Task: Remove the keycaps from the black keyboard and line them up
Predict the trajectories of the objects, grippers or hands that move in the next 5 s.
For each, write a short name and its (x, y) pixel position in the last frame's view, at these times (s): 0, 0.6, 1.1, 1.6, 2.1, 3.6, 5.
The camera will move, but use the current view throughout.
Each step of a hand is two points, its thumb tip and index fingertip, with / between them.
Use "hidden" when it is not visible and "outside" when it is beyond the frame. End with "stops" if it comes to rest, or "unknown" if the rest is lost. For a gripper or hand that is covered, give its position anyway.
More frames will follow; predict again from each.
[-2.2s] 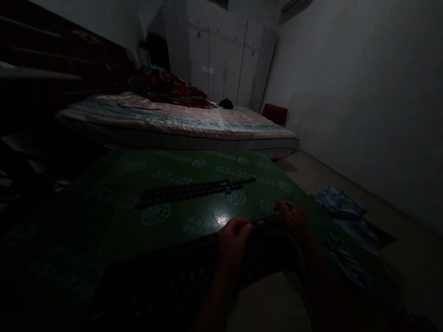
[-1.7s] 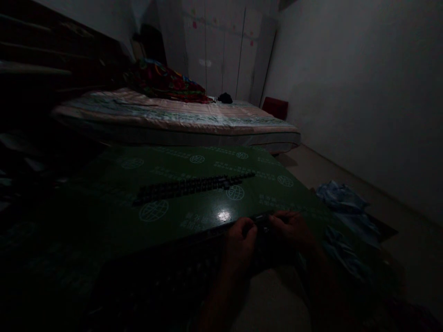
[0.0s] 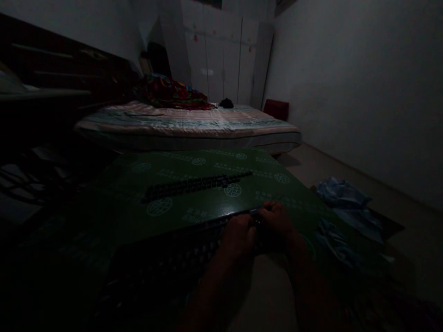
thin metal prying tool: (258, 213) (259, 209) (260, 210) (264, 208) (260, 211) (246, 211) (246, 211)
black keycap: hidden hidden hidden hidden (251, 208) (244, 181) (244, 182)
left hand: (252, 229)/(256, 230) (259, 224)/(261, 222) (259, 225)/(261, 222) (256, 215)/(259, 216) (251, 208)/(252, 207) (240, 203)/(239, 203) (242, 206)/(241, 205)
right hand: (262, 212)/(261, 216) (264, 212)/(266, 216) (265, 210)/(269, 217) (273, 202)/(271, 208) (256, 215)/(252, 210) (244, 184)/(244, 181) (245, 182)/(245, 182)

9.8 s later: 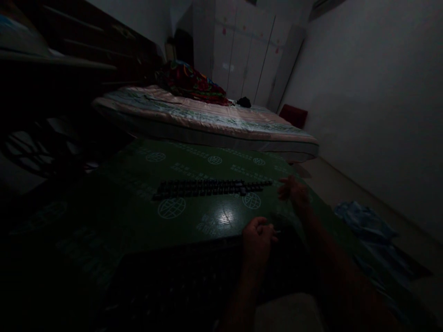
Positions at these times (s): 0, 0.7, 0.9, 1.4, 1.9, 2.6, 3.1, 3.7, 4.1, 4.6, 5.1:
thin metal prying tool: (276, 231) (293, 235) (296, 235) (296, 237) (308, 242) (293, 229) stops
left hand: (273, 225)/(270, 221) (292, 237)/(294, 240) (294, 242)/(294, 241) (294, 243)/(292, 240) (294, 243)/(291, 238) (286, 235)/(288, 236) (287, 242)/(295, 244) (290, 253)/(292, 248) (291, 247)/(294, 245) stops
right hand: (291, 177)/(280, 184) (293, 224)/(294, 225) (296, 225)/(298, 228) (300, 226)/(304, 231) (299, 229)/(304, 234) (296, 232)/(300, 237) (295, 236)/(296, 240) (293, 237)/(295, 240) (292, 234)/(296, 237) (292, 234)/(296, 236) (295, 232)/(300, 235)

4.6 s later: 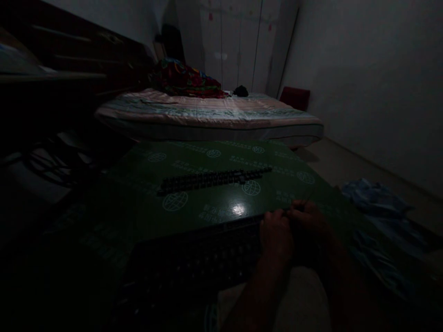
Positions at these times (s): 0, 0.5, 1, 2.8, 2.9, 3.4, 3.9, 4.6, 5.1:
black keycap: hidden hidden hidden hidden hidden hidden hidden (269, 210) (264, 201)

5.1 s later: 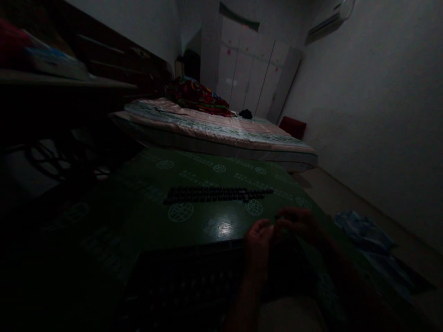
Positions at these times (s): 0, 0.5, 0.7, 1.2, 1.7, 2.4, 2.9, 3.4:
black keycap: (273, 221) (269, 201) (269, 198) (267, 195) stops
right hand: (278, 221)/(276, 220) (271, 202)/(268, 202) (270, 201)/(267, 199) (268, 198)/(266, 195) (268, 198)/(266, 194) (268, 198)/(266, 196) (268, 198)/(266, 196) (281, 193)/(281, 202)

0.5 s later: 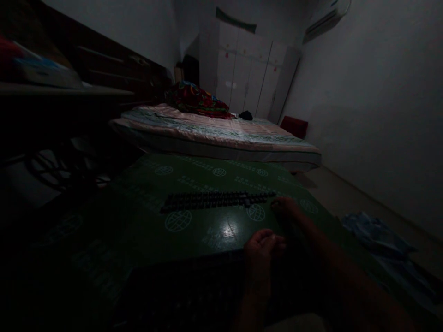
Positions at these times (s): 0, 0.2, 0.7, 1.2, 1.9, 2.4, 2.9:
right hand: (274, 206)/(271, 206) (273, 205)/(269, 203) (271, 202)/(269, 198) (270, 202)/(268, 198) (271, 202)/(269, 200) (271, 202)/(269, 199) (285, 197)/(285, 206)

